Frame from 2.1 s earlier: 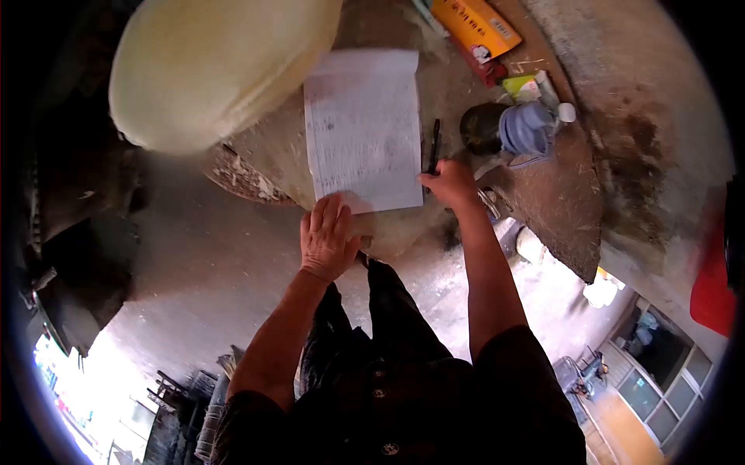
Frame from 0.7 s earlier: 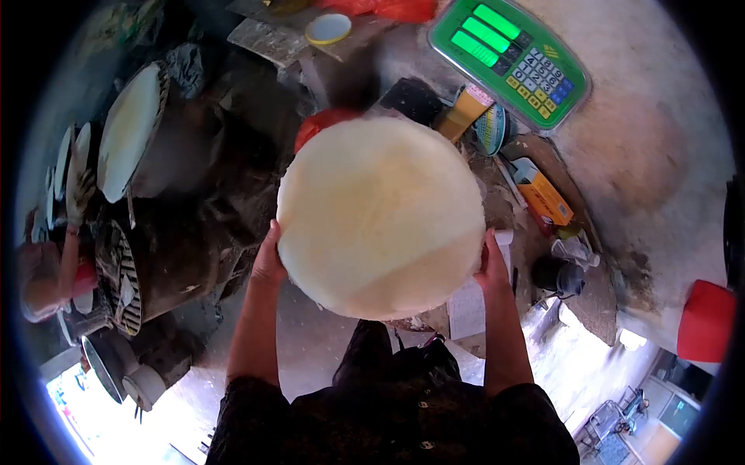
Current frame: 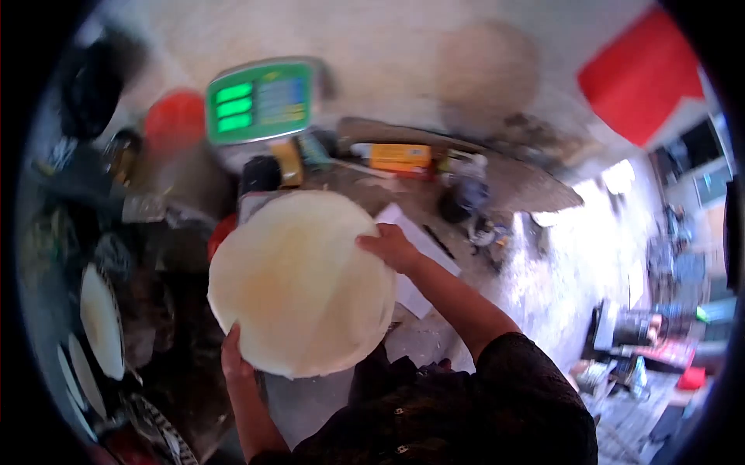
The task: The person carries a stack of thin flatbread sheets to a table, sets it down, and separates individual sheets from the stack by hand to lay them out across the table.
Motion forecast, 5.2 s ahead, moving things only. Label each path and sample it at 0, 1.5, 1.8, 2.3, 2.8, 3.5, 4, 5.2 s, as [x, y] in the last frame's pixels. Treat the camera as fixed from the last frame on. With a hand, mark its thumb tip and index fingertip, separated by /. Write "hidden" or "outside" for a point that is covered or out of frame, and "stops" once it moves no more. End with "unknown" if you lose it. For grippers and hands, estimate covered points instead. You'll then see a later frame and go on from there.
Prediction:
stack of round flatbread sheets: [303, 284] [593, 397] [607, 379] [642, 327] [652, 279] [663, 243] [666, 215] [667, 177]
left hand: [235, 324]/[244, 313] [636, 371]/[631, 373] [644, 350]/[636, 352] [665, 297]/[660, 299] [667, 255]/[663, 257] [674, 222]/[672, 223] [675, 197]/[673, 198] [672, 161]/[670, 163]
right hand: [360, 241]/[360, 241] [614, 429]/[611, 428] [632, 402]/[628, 402] [662, 346]/[659, 346] [671, 290]/[669, 290] [679, 250]/[678, 251] [681, 222]/[679, 223] [680, 182]/[678, 183]

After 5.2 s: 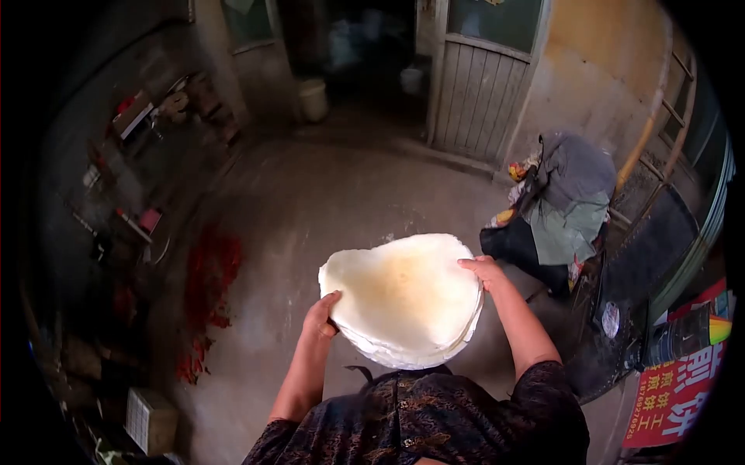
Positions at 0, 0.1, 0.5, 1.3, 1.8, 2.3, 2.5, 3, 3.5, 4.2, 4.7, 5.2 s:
stack of round flatbread sheets: [402, 298] [401, 271] [351, 186] [367, 99] [372, 73] [412, 68] [431, 65] [478, 65] [521, 83] [574, 96] [600, 109] [625, 122]
left hand: [336, 292]/[343, 292] [342, 255]/[348, 258] [303, 168]/[308, 172] [338, 79]/[340, 82] [348, 55]/[350, 58] [395, 39]/[397, 43] [417, 39]/[419, 42] [469, 37]/[471, 41] [514, 57]/[516, 61] [572, 72]/[573, 76] [598, 86]/[598, 90] [624, 101]/[624, 104]
right hand: [458, 262]/[458, 264] [453, 232]/[453, 235] [385, 144]/[390, 149] [390, 73]/[393, 78] [389, 51]/[393, 56] [432, 55]/[435, 61] [450, 54]/[450, 58] [491, 52]/[492, 57] [534, 68]/[534, 72] [587, 85]/[586, 88] [615, 103]/[614, 106] [638, 115]/[638, 118]

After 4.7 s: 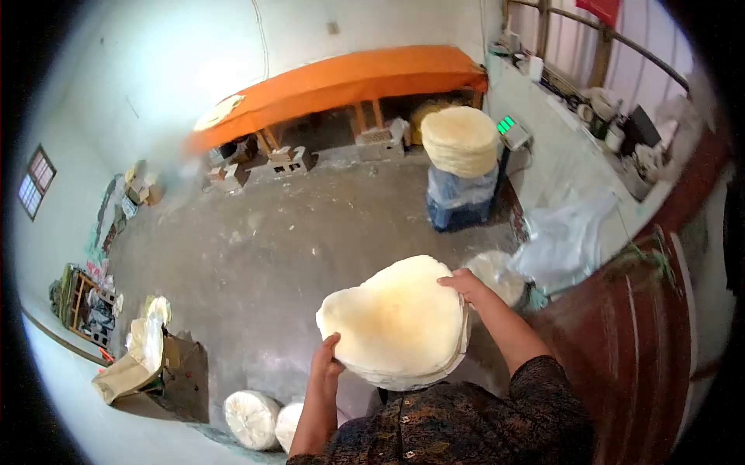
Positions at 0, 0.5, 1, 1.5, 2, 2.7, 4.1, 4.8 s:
stack of round flatbread sheets: [396, 321] [374, 207] [347, 133] [343, 96] [331, 69] [335, 79] stops
thin round flatbread sheet: hidden hidden hidden hidden hidden [321, 62] [371, 33] [396, 44]
left hand: [338, 333]/[345, 329] [321, 184]/[328, 188] [310, 111]/[314, 116] [310, 77]/[313, 80] [313, 64]/[316, 66] [310, 86]/[312, 87] stops
right hand: [438, 280]/[440, 283] [401, 159]/[404, 164] [365, 89]/[367, 93] [353, 60]/[354, 62] [336, 37]/[340, 36] [324, 77]/[320, 71] [383, 22]/[386, 23] [324, 70]/[324, 68]

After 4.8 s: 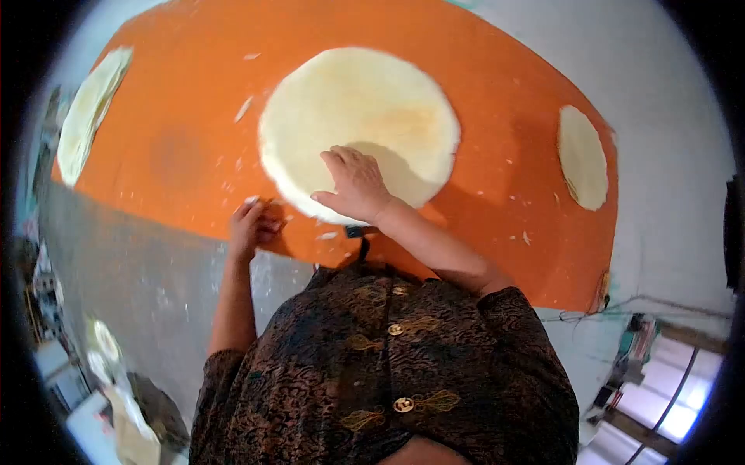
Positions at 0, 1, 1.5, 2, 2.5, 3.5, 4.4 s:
thin round flatbread sheet: [359, 134] [333, 134] [331, 124] [369, 104] [580, 218] [555, 233] [555, 233]
thin round flatbread sheet: hidden hidden hidden hidden hidden [348, 136] [352, 119]
left hand: [261, 202]/[267, 202] [260, 208]/[263, 213] [261, 207]/[265, 211] [264, 211]/[268, 217] [265, 204]/[270, 209] stops
right hand: [322, 194]/[327, 155] [304, 184]/[305, 162] [306, 173]/[315, 165] [391, 110]/[389, 93] [596, 276]/[595, 275] [308, 207]/[308, 174] [336, 152]/[339, 148]

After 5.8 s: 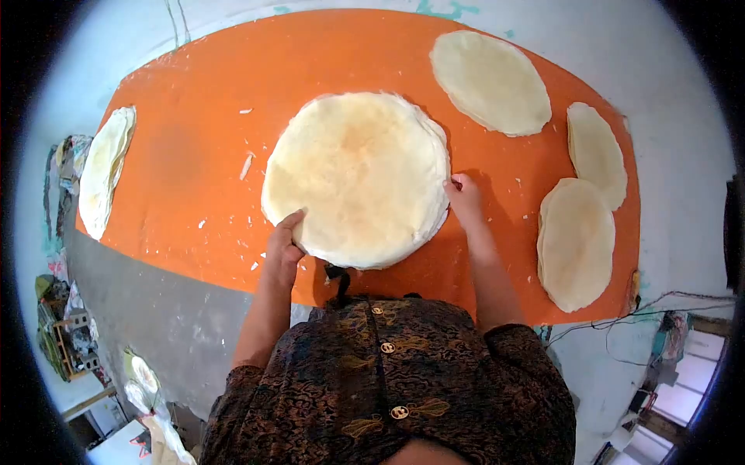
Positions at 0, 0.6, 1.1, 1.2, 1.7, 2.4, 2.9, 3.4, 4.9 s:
stack of round flatbread sheets: [356, 180] [224, 209] [221, 204] [223, 203] [220, 206] [236, 208] [242, 204] [214, 211] [219, 206]
thin round flatbread sheet: hidden hidden [227, 195] [230, 196] [229, 197] [222, 187] [392, 185] stops
thin round flatbread sheet: hidden hidden hidden hidden hidden hidden hidden [154, 238] [294, 59]
left hand: [302, 210]/[309, 208] [160, 233]/[180, 224] [171, 235]/[184, 225] [176, 237]/[187, 228] [174, 246]/[185, 234] [197, 253]/[203, 248] [191, 257]/[202, 246] [168, 262]/[177, 241] [166, 244]/[176, 240]
right hand: [445, 182]/[450, 179] [226, 224]/[233, 188] [184, 255]/[191, 232] [189, 251]/[196, 236] [193, 248]/[196, 239] [198, 168]/[203, 159] [474, 251]/[485, 250] [186, 277]/[188, 235] [317, 86]/[338, 73]

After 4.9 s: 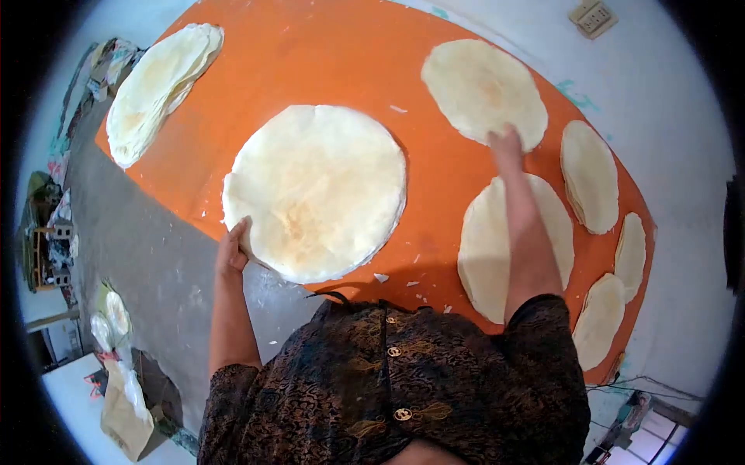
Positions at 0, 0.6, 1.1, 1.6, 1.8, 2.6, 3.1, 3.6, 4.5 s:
stack of round flatbread sheets: [314, 192] [336, 180] [332, 183] [333, 181] [338, 181] [273, 174] [187, 122] [306, 57] [306, 57]
thin round flatbread sheet: [484, 94] [446, 96] stops
thin round flatbread sheet: hidden [277, 194] [274, 198] [279, 192] [281, 188] [384, 122] [384, 177] [375, 179] [373, 214]
left hand: [241, 218]/[252, 216] [253, 219]/[264, 197] [257, 227]/[265, 205] [251, 232]/[266, 210] [257, 214]/[274, 205] [200, 210]/[206, 205] [136, 100]/[140, 100] [318, 156]/[315, 126] [320, 238]/[310, 218]
right hand: [486, 130]/[503, 124] [266, 245]/[278, 206] [276, 244]/[288, 213] [280, 217]/[289, 188] [278, 220]/[282, 208] [434, 189]/[440, 179] [407, 241]/[401, 240] [394, 245]/[388, 240] [365, 319]/[354, 313]

